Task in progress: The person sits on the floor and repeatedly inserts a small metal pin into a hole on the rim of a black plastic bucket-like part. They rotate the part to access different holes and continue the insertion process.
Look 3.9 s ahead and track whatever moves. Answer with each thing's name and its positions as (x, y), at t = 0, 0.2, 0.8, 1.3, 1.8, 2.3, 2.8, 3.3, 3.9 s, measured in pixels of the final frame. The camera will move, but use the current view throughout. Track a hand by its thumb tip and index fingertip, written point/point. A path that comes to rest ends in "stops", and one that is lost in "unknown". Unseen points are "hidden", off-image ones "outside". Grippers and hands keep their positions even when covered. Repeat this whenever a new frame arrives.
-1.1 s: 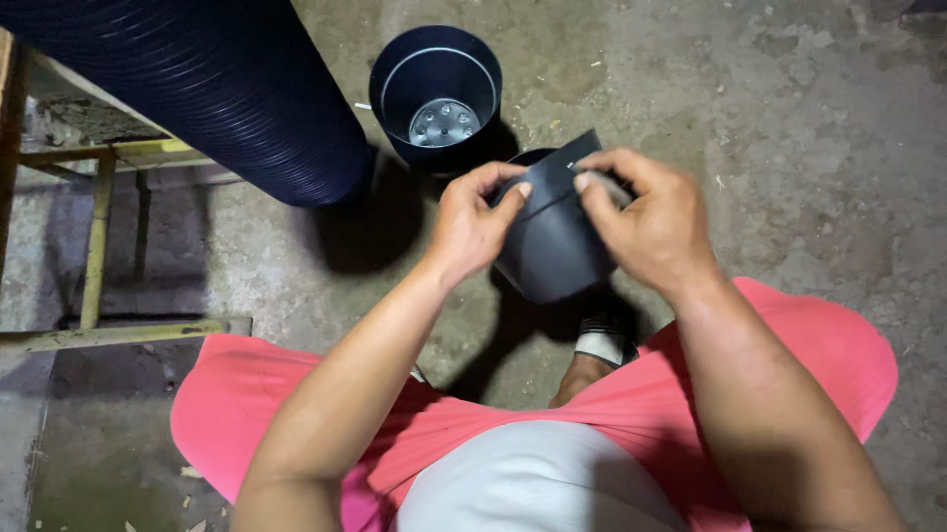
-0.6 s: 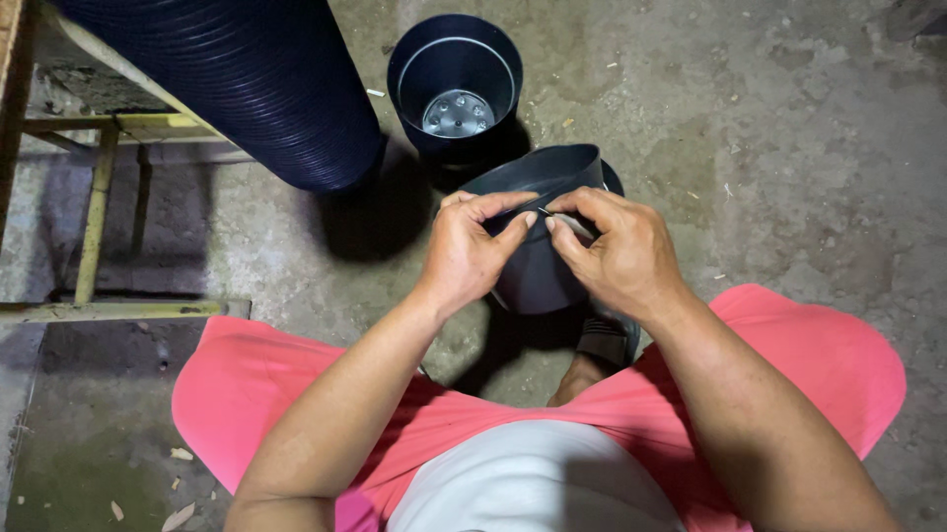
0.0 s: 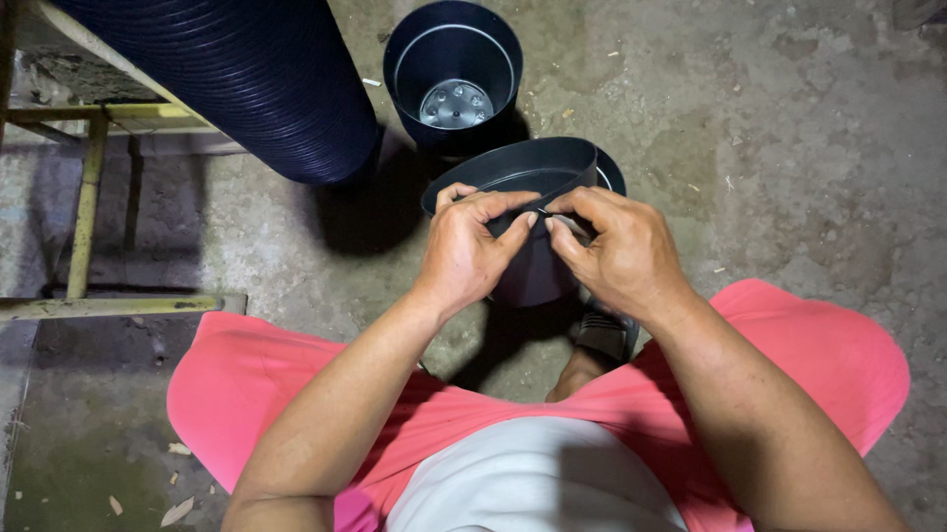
black plastic pot: (521, 219) (518, 219) (499, 203) (486, 150) (574, 138) (571, 148) (517, 228) (504, 218) (477, 190)
small metal hand tool: (568, 223) (566, 223) (557, 231) (638, 179) (728, 122) (724, 121) (568, 213) (548, 227) (545, 237)
left hand: (534, 220)/(534, 201) (531, 224)/(534, 202) (523, 237)/(533, 214) (530, 235)/(545, 204) (510, 263)/(533, 245) (509, 268)/(524, 254) (505, 212)/(508, 199) (510, 217)/(510, 201) (510, 235)/(522, 212)
right hand: (549, 226)/(555, 209) (548, 231)/(557, 214) (542, 235)/(551, 220) (606, 174)/(613, 194) (691, 109)/(689, 133) (690, 111)/(689, 138) (548, 216)/(549, 195) (529, 227)/(531, 209) (530, 239)/(541, 223)

